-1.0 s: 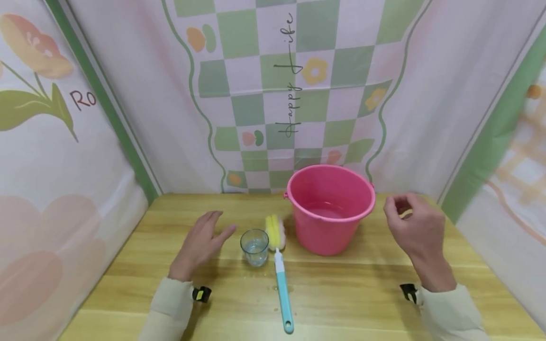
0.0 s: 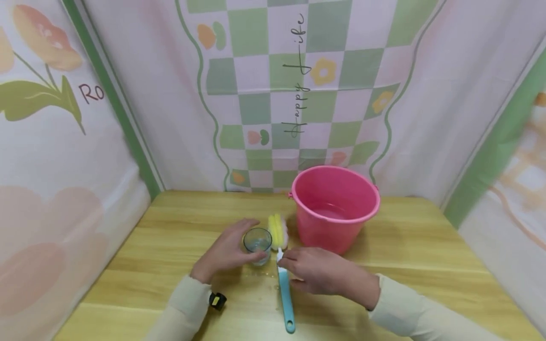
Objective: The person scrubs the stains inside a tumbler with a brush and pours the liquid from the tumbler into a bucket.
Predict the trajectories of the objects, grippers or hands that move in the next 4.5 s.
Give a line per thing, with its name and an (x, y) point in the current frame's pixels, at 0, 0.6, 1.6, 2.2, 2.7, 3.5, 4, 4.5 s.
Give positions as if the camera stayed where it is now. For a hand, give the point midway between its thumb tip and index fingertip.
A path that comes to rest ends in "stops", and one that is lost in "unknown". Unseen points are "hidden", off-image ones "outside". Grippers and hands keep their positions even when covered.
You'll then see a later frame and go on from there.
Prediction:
blue-handled yellow sponge brush: (282, 269) (282, 268) (274, 230) (276, 196) (267, 183) (258, 202) (258, 214) (260, 210)
right hand: (297, 273) (291, 288) (281, 236) (282, 188) (268, 167) (261, 191) (263, 205) (264, 207)

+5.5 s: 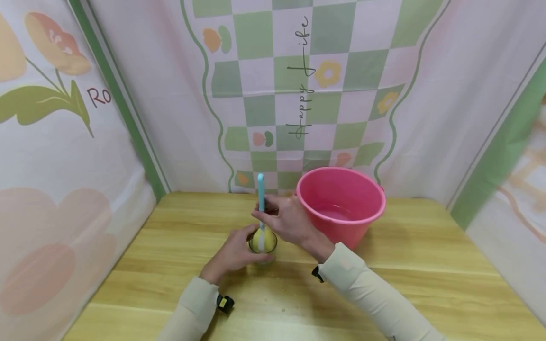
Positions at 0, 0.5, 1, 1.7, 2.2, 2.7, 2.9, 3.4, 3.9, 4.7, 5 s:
blue-handled yellow sponge brush: (262, 218) (260, 204) (257, 216) (259, 203) (258, 218) (260, 201) (259, 205) (260, 220) (263, 202) (262, 219) (265, 208)
right hand: (266, 214) (262, 199) (261, 211) (261, 199) (262, 213) (262, 198) (262, 202) (264, 216) (265, 200) (266, 218) (268, 206)

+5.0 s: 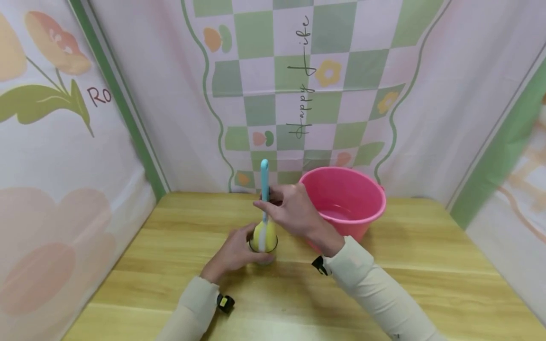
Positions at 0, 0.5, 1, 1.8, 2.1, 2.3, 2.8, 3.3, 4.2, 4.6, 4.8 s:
blue-handled yellow sponge brush: (265, 207) (266, 204) (268, 215) (264, 201) (262, 212) (260, 216) (262, 200) (259, 216) (258, 217) (261, 201) (258, 205)

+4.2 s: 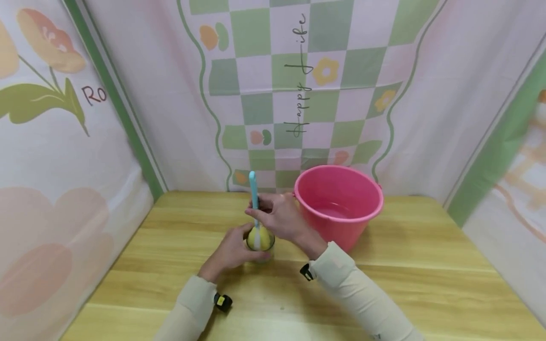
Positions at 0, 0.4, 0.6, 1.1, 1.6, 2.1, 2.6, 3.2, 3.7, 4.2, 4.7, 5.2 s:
blue-handled yellow sponge brush: (255, 216) (258, 200) (255, 204) (259, 207) (257, 217) (259, 204) (259, 216) (261, 216) (262, 203) (260, 216) (259, 206) (260, 207)
right hand: (259, 211) (260, 197) (258, 202) (261, 205) (261, 214) (262, 202) (263, 213) (265, 213) (264, 200) (265, 214) (263, 206) (264, 207)

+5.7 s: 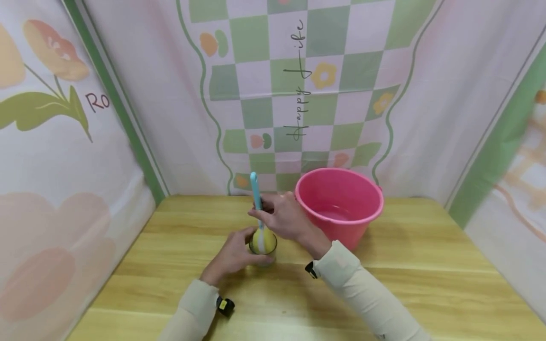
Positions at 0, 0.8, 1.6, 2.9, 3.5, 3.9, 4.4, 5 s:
blue-handled yellow sponge brush: (258, 217) (257, 213) (256, 209) (257, 215) (255, 209) (256, 212) (258, 209) (257, 203)
right hand: (264, 215) (261, 211) (259, 206) (259, 212) (257, 207) (258, 210) (260, 208) (259, 202)

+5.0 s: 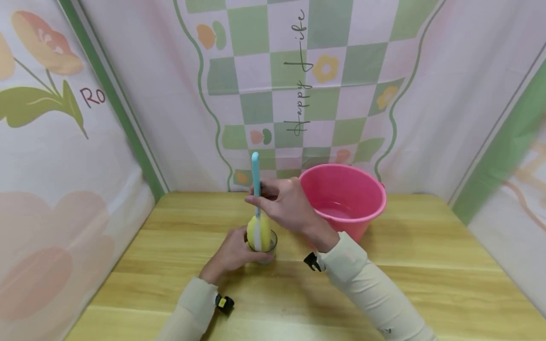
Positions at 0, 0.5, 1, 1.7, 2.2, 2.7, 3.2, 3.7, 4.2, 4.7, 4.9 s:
blue-handled yellow sponge brush: (257, 202) (258, 197) (256, 209) (261, 201) (261, 214) (263, 203) (263, 211) (263, 211) (264, 202) (259, 215) (258, 211)
right hand: (259, 200) (260, 195) (260, 208) (263, 199) (264, 212) (266, 203) (267, 209) (268, 209) (267, 199) (262, 211) (262, 207)

